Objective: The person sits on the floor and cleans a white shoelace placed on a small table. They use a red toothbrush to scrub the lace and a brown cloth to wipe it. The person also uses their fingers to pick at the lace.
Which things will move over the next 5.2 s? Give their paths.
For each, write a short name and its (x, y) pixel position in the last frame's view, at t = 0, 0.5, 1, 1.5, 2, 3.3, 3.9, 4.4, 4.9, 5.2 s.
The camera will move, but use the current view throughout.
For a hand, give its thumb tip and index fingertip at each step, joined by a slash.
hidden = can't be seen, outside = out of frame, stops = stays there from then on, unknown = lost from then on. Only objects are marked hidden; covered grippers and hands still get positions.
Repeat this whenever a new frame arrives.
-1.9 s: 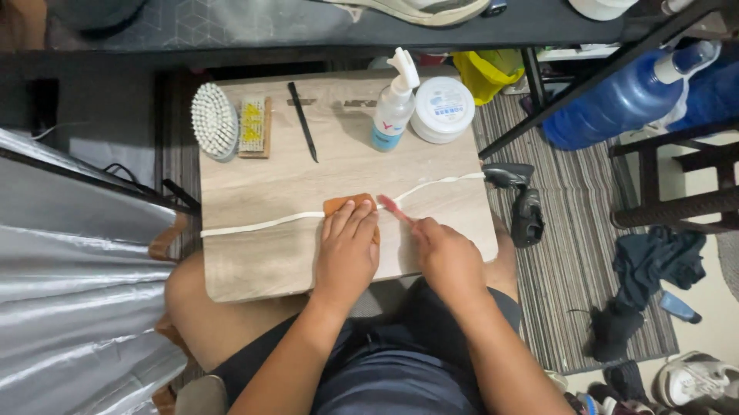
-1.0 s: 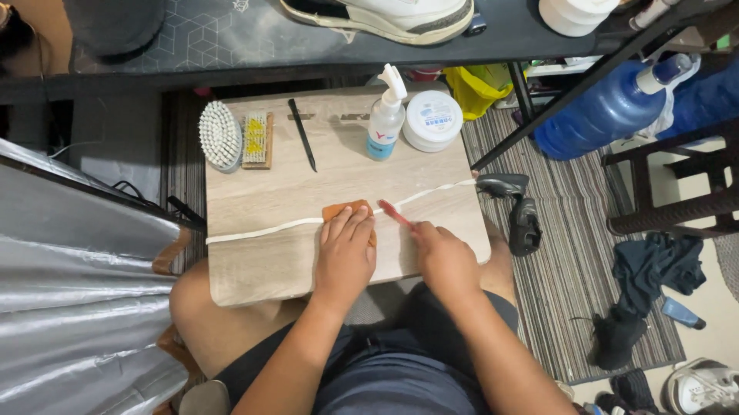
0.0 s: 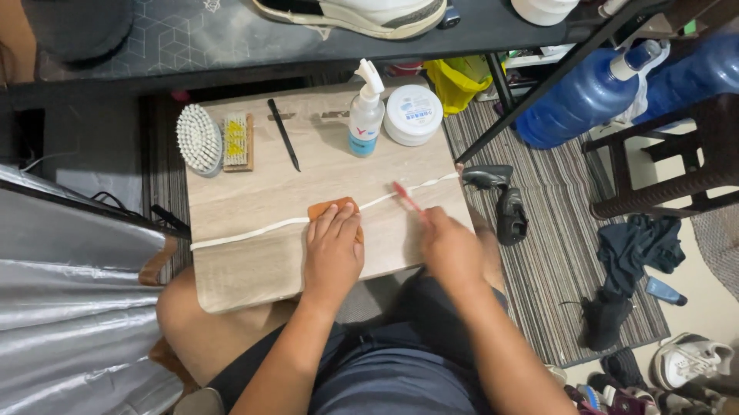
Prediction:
red toothbrush: (413, 206) (448, 201) (432, 179) (427, 171) (428, 170) (318, 190) (318, 186) (321, 182) stops
brown cloth: (334, 209) (333, 210) (373, 187) (380, 183) (313, 214) (326, 248) (323, 249) (324, 250) (317, 262) (374, 281)
white shoelace: (361, 207) (361, 207) (361, 207) (354, 208) (346, 212) (321, 219) stops
left hand: (356, 239)/(359, 217) (353, 239)/(360, 218) (383, 216)/(390, 201) (408, 209)/(408, 193) (335, 240)/(344, 223) (342, 284)/(345, 255) (331, 274)/(334, 248) (333, 277)/(335, 251) (290, 249)/(296, 231) (367, 276)/(354, 250)
right hand: (426, 224)/(427, 221) (453, 216)/(455, 216) (431, 191)/(421, 175) (431, 190)/(428, 186) (430, 185)/(430, 185) (340, 184)/(328, 178) (342, 182)/(331, 177) (339, 182)/(344, 186) (331, 276)/(335, 223) (371, 274)/(379, 263)

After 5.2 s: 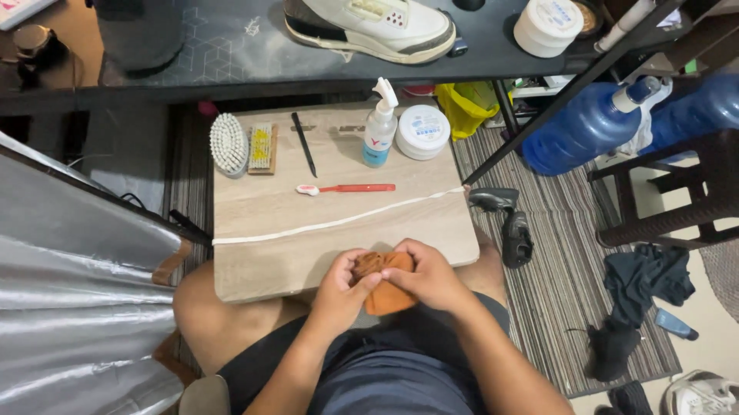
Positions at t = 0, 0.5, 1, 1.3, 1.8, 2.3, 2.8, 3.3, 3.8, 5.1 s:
brown cloth: (387, 282) (400, 286) (430, 255) (434, 267) (392, 278) hidden hidden hidden (373, 271) (383, 242)
white shoelace: (343, 220) (343, 220) (343, 220) (340, 220) (351, 220) (349, 227) (350, 228) (352, 224) (348, 227) (360, 223)
left hand: (381, 277)/(369, 253) (380, 274)/(384, 277) (359, 259)/(361, 248) (333, 231)/(330, 218) (340, 225)/(341, 226) (336, 230)/(334, 237) (339, 233)/(335, 243) (341, 230)/(337, 238) (343, 230)/(339, 233) (351, 229)/(345, 233)
right hand: (385, 275)/(392, 266) (409, 277)/(417, 276) (434, 233)/(439, 229) (423, 254)/(419, 233) (379, 265)/(368, 229) (369, 244)/(370, 235) (362, 231)/(360, 228) (375, 219)/(372, 216) (354, 232)/(353, 227) (371, 219)/(369, 211)

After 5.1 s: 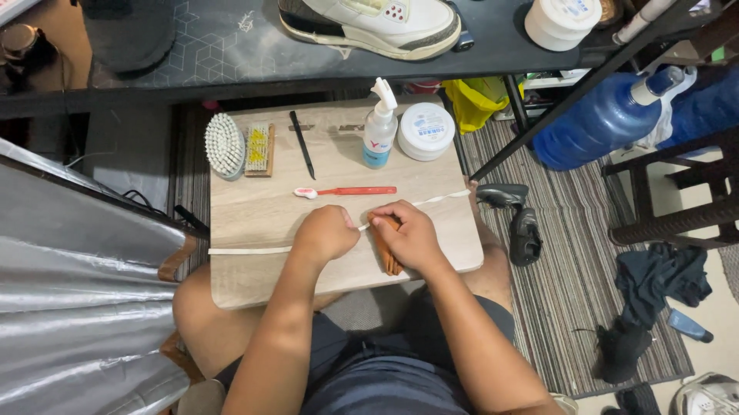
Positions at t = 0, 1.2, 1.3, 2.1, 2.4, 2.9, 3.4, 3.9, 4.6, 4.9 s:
left hand: (354, 233)/(348, 236) (353, 227)/(358, 233) (353, 227)/(358, 234) (360, 230)/(364, 232) stops
right hand: (374, 223)/(372, 215) (369, 233)/(363, 226) (370, 234)/(362, 226) (373, 233)/(372, 230) (376, 235)/(373, 232) (378, 237)/(379, 235) (374, 234)/(373, 232) stops

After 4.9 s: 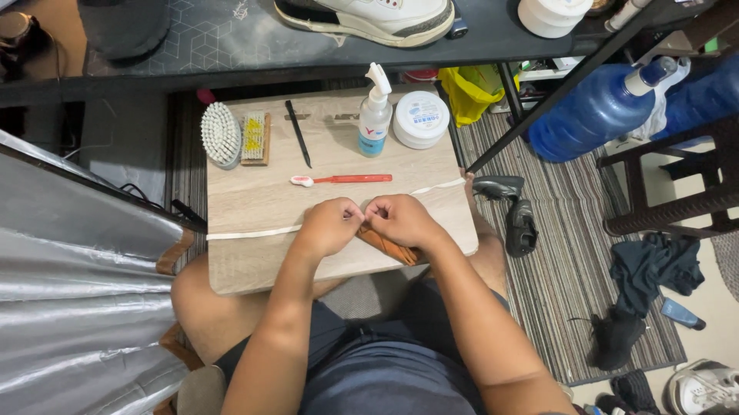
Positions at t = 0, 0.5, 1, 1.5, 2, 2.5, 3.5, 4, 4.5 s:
brown cloth: (388, 244) (387, 245) (388, 244) (387, 244) (386, 244) (386, 244) (404, 243) (398, 243) (406, 243)
right hand: (369, 221)/(370, 222) (369, 222)/(369, 223) (370, 222)/(370, 222) (370, 221)/(370, 221) (370, 221)/(370, 222) (369, 221)/(370, 221) (387, 221)/(385, 222) (380, 221)/(381, 222) (388, 222)/(387, 222)

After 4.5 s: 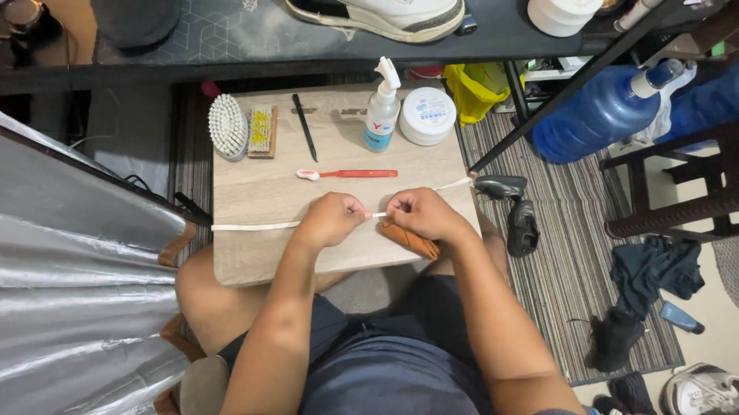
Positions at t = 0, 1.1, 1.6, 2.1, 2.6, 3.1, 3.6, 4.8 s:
brown cloth: (410, 240) (416, 239) (431, 231) (449, 226) (410, 237) (398, 239) (410, 241) (438, 237)
left hand: (364, 219)/(365, 220) (377, 216)/(381, 219) (364, 214)/(369, 215) (360, 210)/(363, 212) stops
right hand: (393, 218)/(391, 218) (401, 216)/(400, 217) (416, 208)/(415, 209) (430, 200)/(429, 201) (392, 209)/(379, 201) (377, 213)/(376, 213) (393, 214)/(394, 215) (418, 208)/(421, 213)

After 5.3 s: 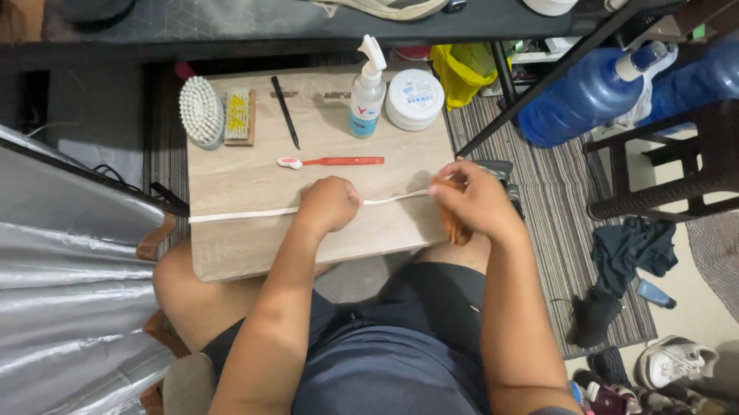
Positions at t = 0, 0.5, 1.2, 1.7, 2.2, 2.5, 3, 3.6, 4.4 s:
brown cloth: (453, 212) (391, 244) (425, 239) (391, 246) (430, 229) (431, 226) (368, 249) (433, 235) (395, 254)
white shoelace: (367, 203) (367, 203) (373, 205) (371, 203) (369, 206) (355, 206) (347, 203) stops
left hand: (356, 202)/(360, 204) (358, 204)/(360, 211) (361, 203)/(361, 209) (359, 204)/(362, 212) (356, 205)/(359, 211) (343, 205)/(341, 211) (341, 204)/(335, 208) (341, 207)/(336, 211) (353, 236)/(342, 208)
right hand: (433, 193)/(439, 178) (376, 208)/(374, 202) (420, 195)/(423, 195) (381, 200)/(381, 198) (426, 192)/(429, 190) (427, 189)/(427, 188) (353, 204)/(353, 204) (422, 187)/(424, 188) (383, 205)/(384, 202)

